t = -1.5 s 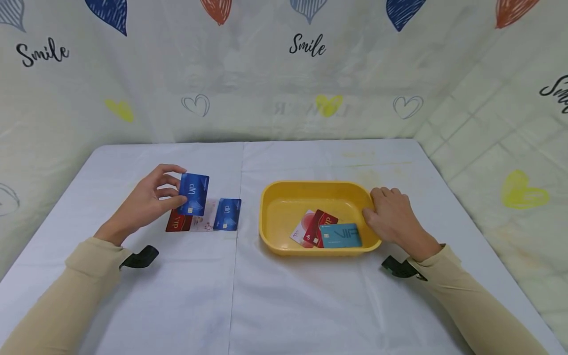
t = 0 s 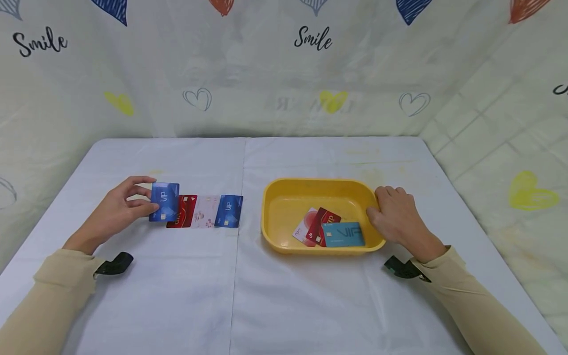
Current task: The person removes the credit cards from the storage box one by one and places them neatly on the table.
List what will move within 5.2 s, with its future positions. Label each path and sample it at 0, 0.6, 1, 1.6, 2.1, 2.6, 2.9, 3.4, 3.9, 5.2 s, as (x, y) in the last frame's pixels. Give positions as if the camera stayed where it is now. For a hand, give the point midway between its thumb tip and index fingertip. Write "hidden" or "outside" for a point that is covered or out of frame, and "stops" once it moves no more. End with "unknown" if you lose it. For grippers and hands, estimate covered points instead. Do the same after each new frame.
left hand: (163, 191) (159, 197) (158, 198) (158, 201) (159, 201) (155, 196) (155, 191) (166, 184) (187, 180) (236, 179)

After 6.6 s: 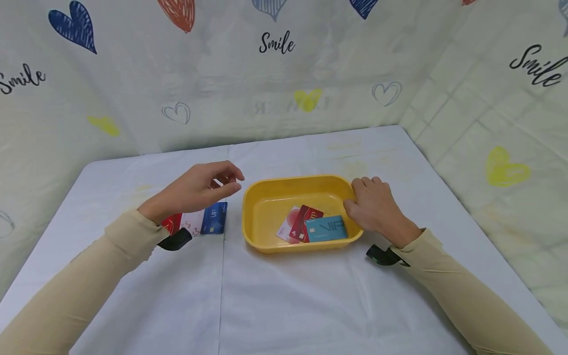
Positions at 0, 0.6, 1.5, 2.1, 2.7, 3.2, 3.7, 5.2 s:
left hand: (248, 186) (268, 184) (292, 184) (306, 185) (317, 187) (322, 191) (332, 199) (339, 218)

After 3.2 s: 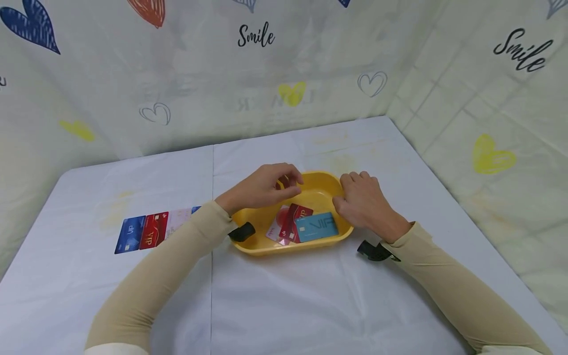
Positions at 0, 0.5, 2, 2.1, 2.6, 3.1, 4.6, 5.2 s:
left hand: (308, 189) (319, 197) (328, 216) stops

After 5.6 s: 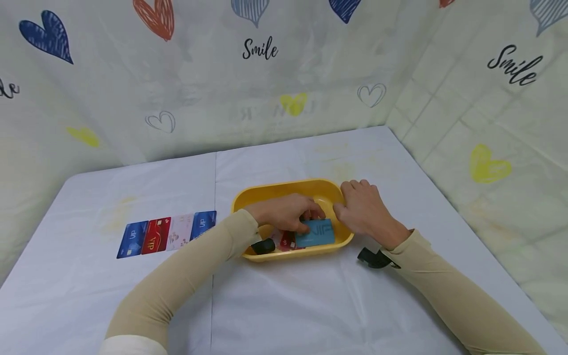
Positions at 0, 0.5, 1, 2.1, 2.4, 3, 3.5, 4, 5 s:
teal VIP card: (314, 233) (312, 234) (311, 236) (308, 232) (307, 229) (303, 223) (299, 223) (293, 221) (280, 220)
left hand: (326, 226) (322, 226) (322, 227) (319, 223) (318, 220) (312, 214) (307, 212) (301, 211) (288, 210)

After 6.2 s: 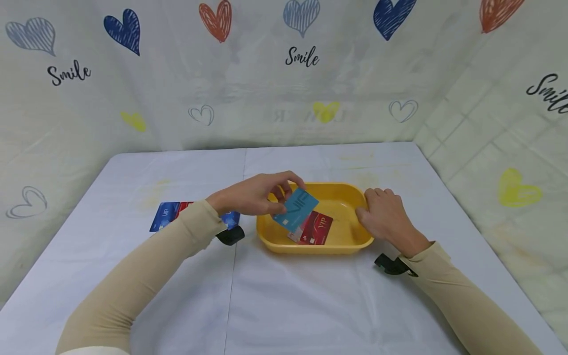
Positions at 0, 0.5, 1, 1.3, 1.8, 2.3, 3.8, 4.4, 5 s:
teal VIP card: (296, 209) (288, 206) (282, 205) (277, 202) (270, 194) (260, 185) (240, 173) (236, 177) (234, 182)
left hand: (303, 202) (295, 199) (287, 197) (281, 194) (272, 187) (263, 176) (241, 165) (237, 170) (235, 175)

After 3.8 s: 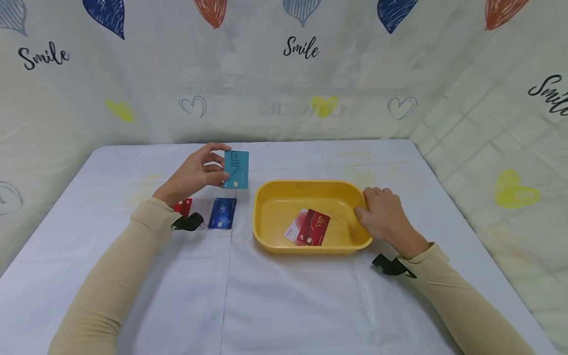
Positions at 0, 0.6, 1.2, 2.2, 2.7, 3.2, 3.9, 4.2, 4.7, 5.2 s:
teal VIP card: (236, 170) (231, 174) (229, 179) (227, 181) (226, 182) stops
left hand: (237, 162) (232, 167) (229, 171) (228, 176) (227, 176) (226, 177) (224, 174) (225, 172) (232, 168) (240, 165)

